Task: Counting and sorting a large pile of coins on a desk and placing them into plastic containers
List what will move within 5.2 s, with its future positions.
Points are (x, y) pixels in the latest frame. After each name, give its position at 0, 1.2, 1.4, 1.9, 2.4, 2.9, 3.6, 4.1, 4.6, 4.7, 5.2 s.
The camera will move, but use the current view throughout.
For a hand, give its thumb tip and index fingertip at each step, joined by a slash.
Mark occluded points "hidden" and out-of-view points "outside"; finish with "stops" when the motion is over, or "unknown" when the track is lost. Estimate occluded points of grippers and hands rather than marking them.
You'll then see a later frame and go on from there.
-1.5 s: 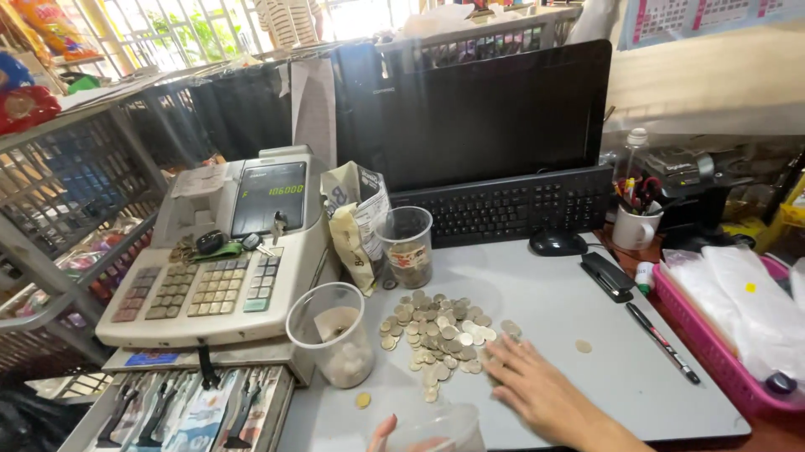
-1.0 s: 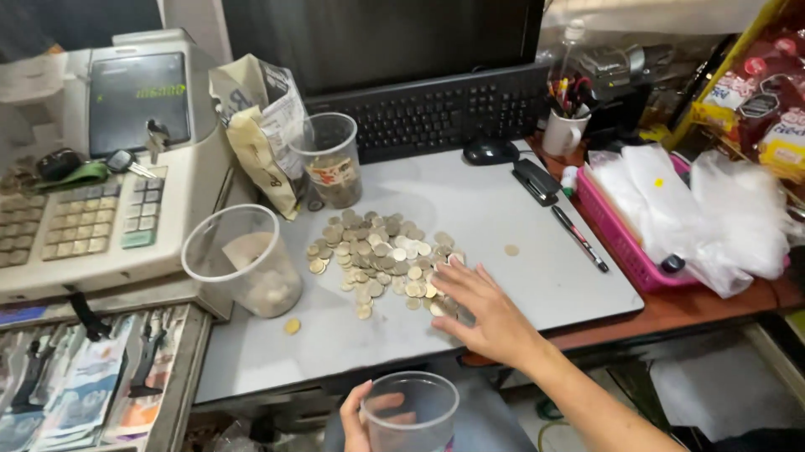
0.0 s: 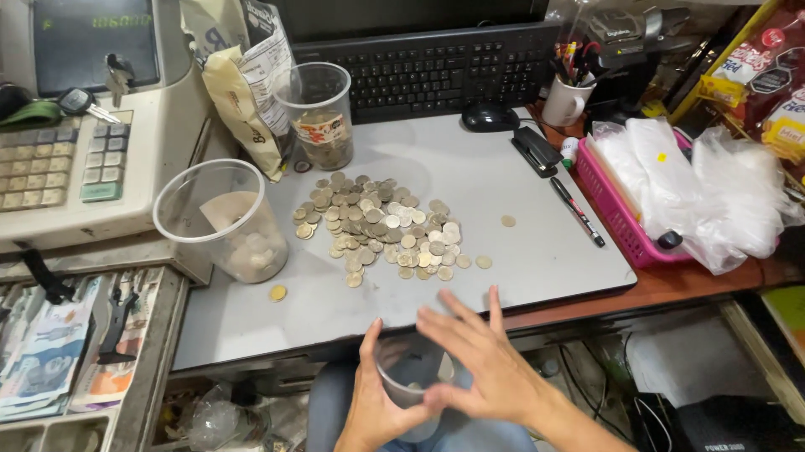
right hand: (425, 398)/(417, 321) (426, 353)/(429, 282) (435, 351)/(438, 284) (426, 322)/(433, 258) (428, 331)/(436, 263) (420, 355)/(425, 275) (425, 341)/(445, 263) (429, 331)/(452, 254) (419, 297)/(434, 225) (421, 305)/(433, 235) (432, 362)/(426, 295)

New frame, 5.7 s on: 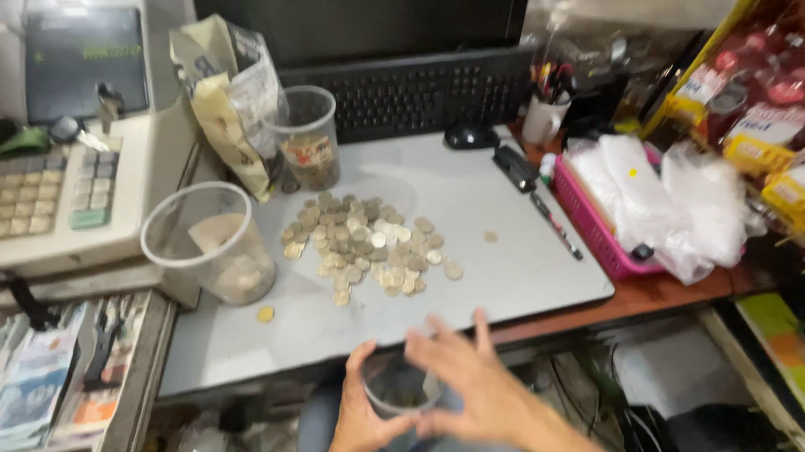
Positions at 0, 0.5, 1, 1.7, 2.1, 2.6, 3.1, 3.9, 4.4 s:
clear plastic cup with paper label: (401, 385) (405, 370) (405, 378) (405, 389) (401, 390) (400, 391) (394, 393) (401, 390) (401, 387)
left hand: (422, 421)/(374, 347) (388, 375)/(374, 346) (414, 390)/(374, 343) (423, 419)/(375, 344) (423, 418)/(375, 344) (421, 419)/(374, 347) (417, 415)/(360, 341) (427, 414)/(369, 343) (425, 412)/(369, 344)
right hand: (420, 418)/(405, 338) (415, 327)/(422, 278) (430, 332)/(444, 281) (416, 370)/(412, 303) (411, 421)/(401, 339) (399, 438)/(386, 364) (407, 395)/(414, 315) (401, 366)/(404, 289) (412, 393)/(407, 315)

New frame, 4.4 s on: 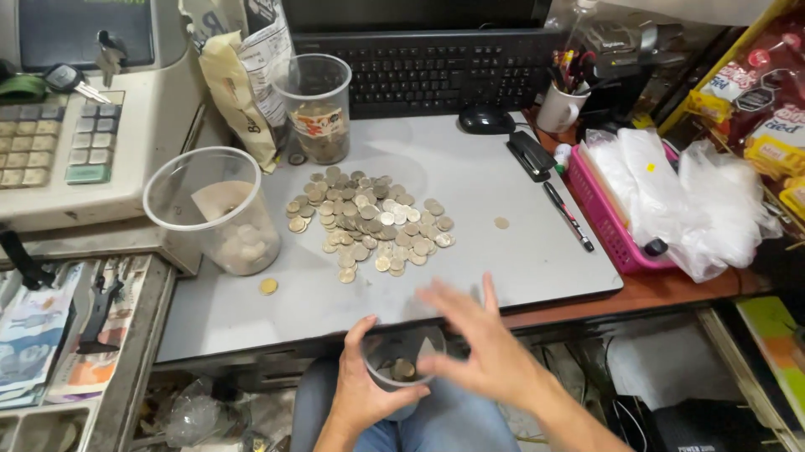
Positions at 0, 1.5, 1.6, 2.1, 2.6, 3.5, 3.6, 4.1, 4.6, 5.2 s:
right hand: (418, 370)/(416, 293) (430, 319)/(444, 258) (426, 364)/(429, 290) (434, 292)/(460, 230) (423, 285)/(445, 217) (429, 379)/(424, 303) (428, 333)/(422, 267) (435, 298)/(436, 234) (440, 344)/(444, 283) (420, 413)/(406, 331)

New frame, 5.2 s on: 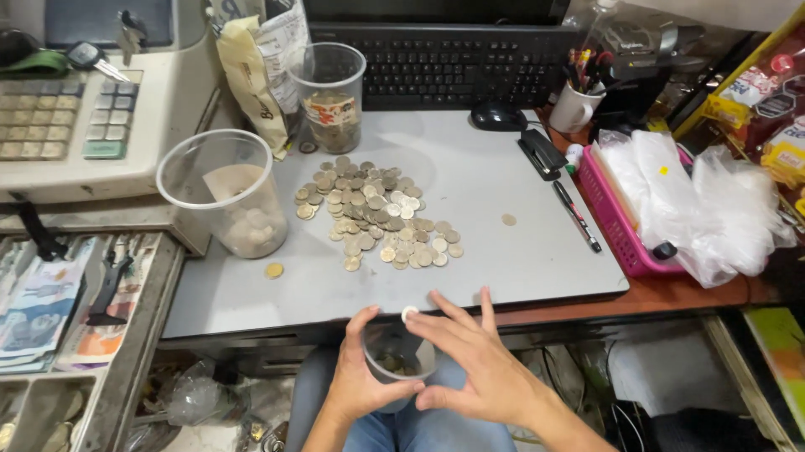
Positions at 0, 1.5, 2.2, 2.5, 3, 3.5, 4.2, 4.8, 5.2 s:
right hand: (417, 400)/(408, 319) (419, 340)/(439, 267) (439, 367)/(444, 284) (434, 307)/(449, 228) (428, 350)/(431, 263) (437, 373)/(436, 284) (424, 316)/(435, 240) (418, 344)/(429, 267) (420, 383)/(427, 299)

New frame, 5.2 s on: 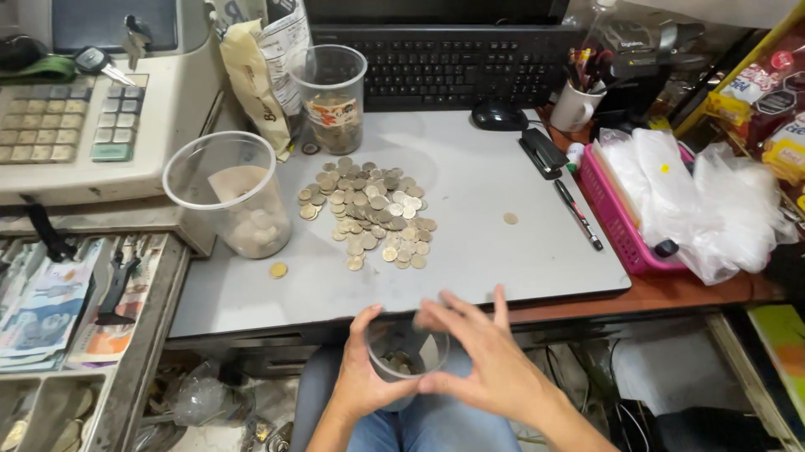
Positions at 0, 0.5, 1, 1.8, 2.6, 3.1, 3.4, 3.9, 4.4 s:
right hand: (421, 379)/(427, 297) (414, 369)/(422, 292) (398, 327)/(412, 250) (411, 386)/(410, 302) (412, 335)/(419, 257) (417, 373)/(409, 297) (409, 305)/(425, 234) (411, 298)/(425, 225) (427, 298)/(446, 229)

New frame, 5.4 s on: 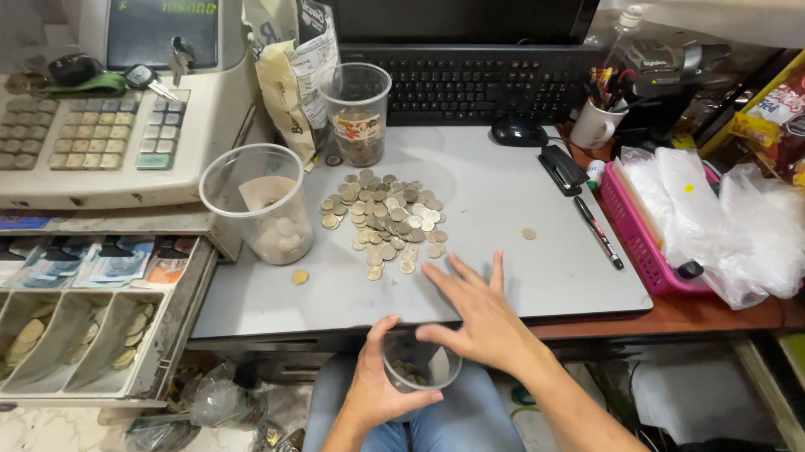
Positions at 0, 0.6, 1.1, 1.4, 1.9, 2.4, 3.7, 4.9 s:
clear plastic cup with paper label: (420, 363) (421, 364) (421, 365) (425, 362) (424, 364) (418, 367) (427, 362) (408, 377)
right hand: (417, 338)/(424, 267) (416, 341)/(427, 271) (418, 314)/(434, 246) (429, 379)/(426, 306) (422, 391)/(423, 311) (415, 383)/(420, 297) (429, 391)/(421, 318) (399, 359)/(395, 305)

